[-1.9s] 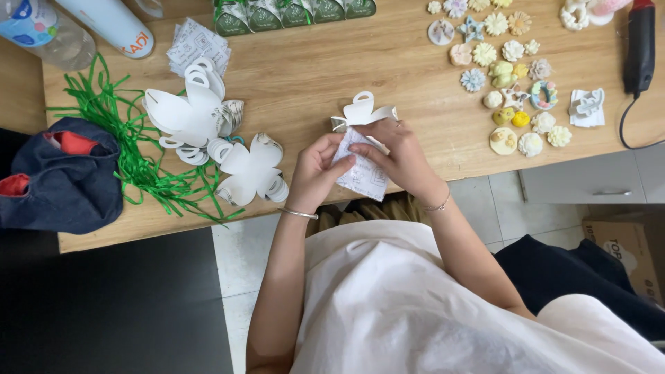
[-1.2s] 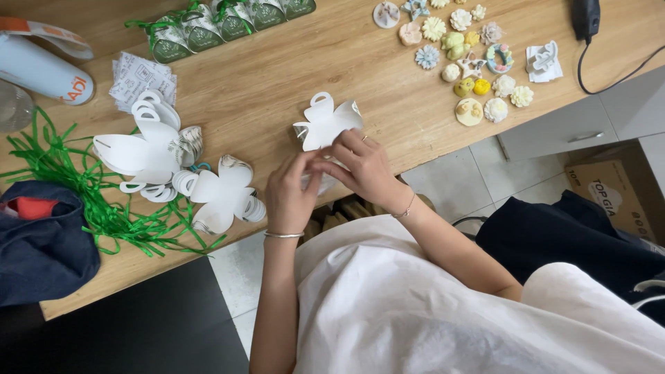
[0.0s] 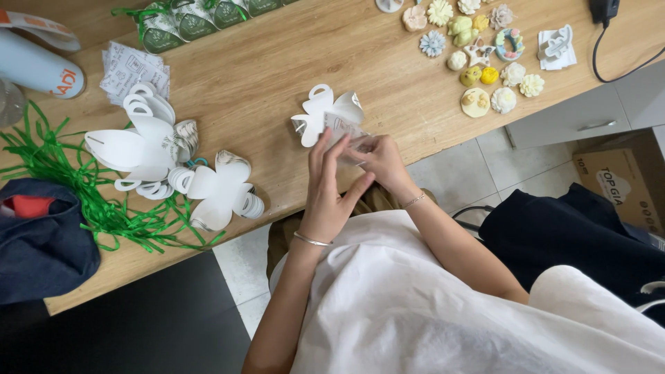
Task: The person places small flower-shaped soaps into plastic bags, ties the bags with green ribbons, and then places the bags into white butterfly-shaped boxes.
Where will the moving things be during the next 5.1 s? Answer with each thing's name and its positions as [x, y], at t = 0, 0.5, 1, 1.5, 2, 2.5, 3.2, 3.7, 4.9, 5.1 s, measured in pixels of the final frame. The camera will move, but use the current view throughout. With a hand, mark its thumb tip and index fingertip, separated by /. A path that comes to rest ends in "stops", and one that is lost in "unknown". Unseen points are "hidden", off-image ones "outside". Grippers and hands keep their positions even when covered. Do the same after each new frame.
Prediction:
small printed plastic bag: [345, 136] [342, 168] [328, 171] [326, 168] [320, 172] [304, 160] [303, 154] [310, 159] [278, 151] [290, 156]
light blue flower soap: [433, 44] [433, 44] [433, 38] [420, 60] [384, 56] [346, 82] [321, 133] [317, 156] [291, 152] [301, 162]
left hand: [368, 174]/[347, 137] [350, 190]/[339, 136] [347, 186]/[317, 142] [342, 184]/[316, 140] [337, 187]/[308, 144] [326, 177]/[286, 128] [319, 175]/[285, 120] [322, 182]/[294, 120] [289, 162]/[285, 149] [298, 166]/[295, 151]
right hand: [345, 148]/[344, 147] [374, 135]/[368, 136] [420, 54]/[446, 38] [415, 70]/[426, 60] [399, 67]/[385, 51] [376, 74]/[348, 71] [343, 119]/[336, 117] [329, 137]/[334, 138] [336, 126]/[316, 122] [318, 162]/[309, 124]

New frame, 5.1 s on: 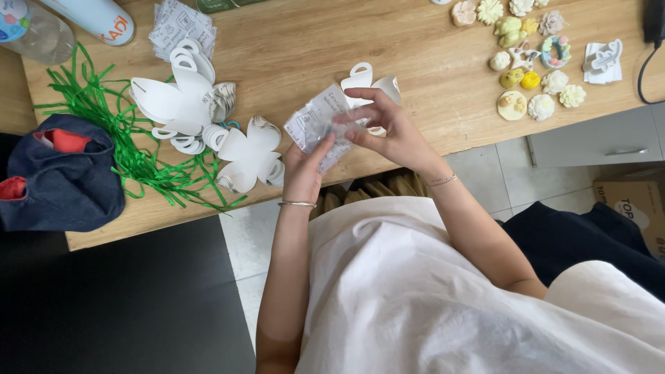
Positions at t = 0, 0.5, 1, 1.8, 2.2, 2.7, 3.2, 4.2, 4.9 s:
small printed plastic bag: [322, 126] [353, 133] [348, 139] [348, 144] [360, 142] [366, 137] [361, 149] [365, 173] [361, 144]
light blue flower soap: [336, 129] [359, 132] [355, 138] [357, 144] [368, 144] [371, 137] [363, 147] hidden [370, 144]
left hand: [327, 138]/[326, 124] [322, 137]/[314, 115] [336, 126]/[318, 105] [345, 137]/[319, 117] [356, 151]/[340, 111] [352, 132]/[349, 125] [345, 134]/[338, 116] [349, 137]/[346, 143] [358, 150]/[348, 119]
right hand: [351, 133]/[348, 94] [364, 130]/[375, 67] [369, 120]/[372, 78] [363, 122]/[365, 119] [377, 113]/[374, 120] [394, 104]/[387, 106] [369, 119]/[375, 105] [359, 145]/[365, 127] [393, 108]/[393, 106]

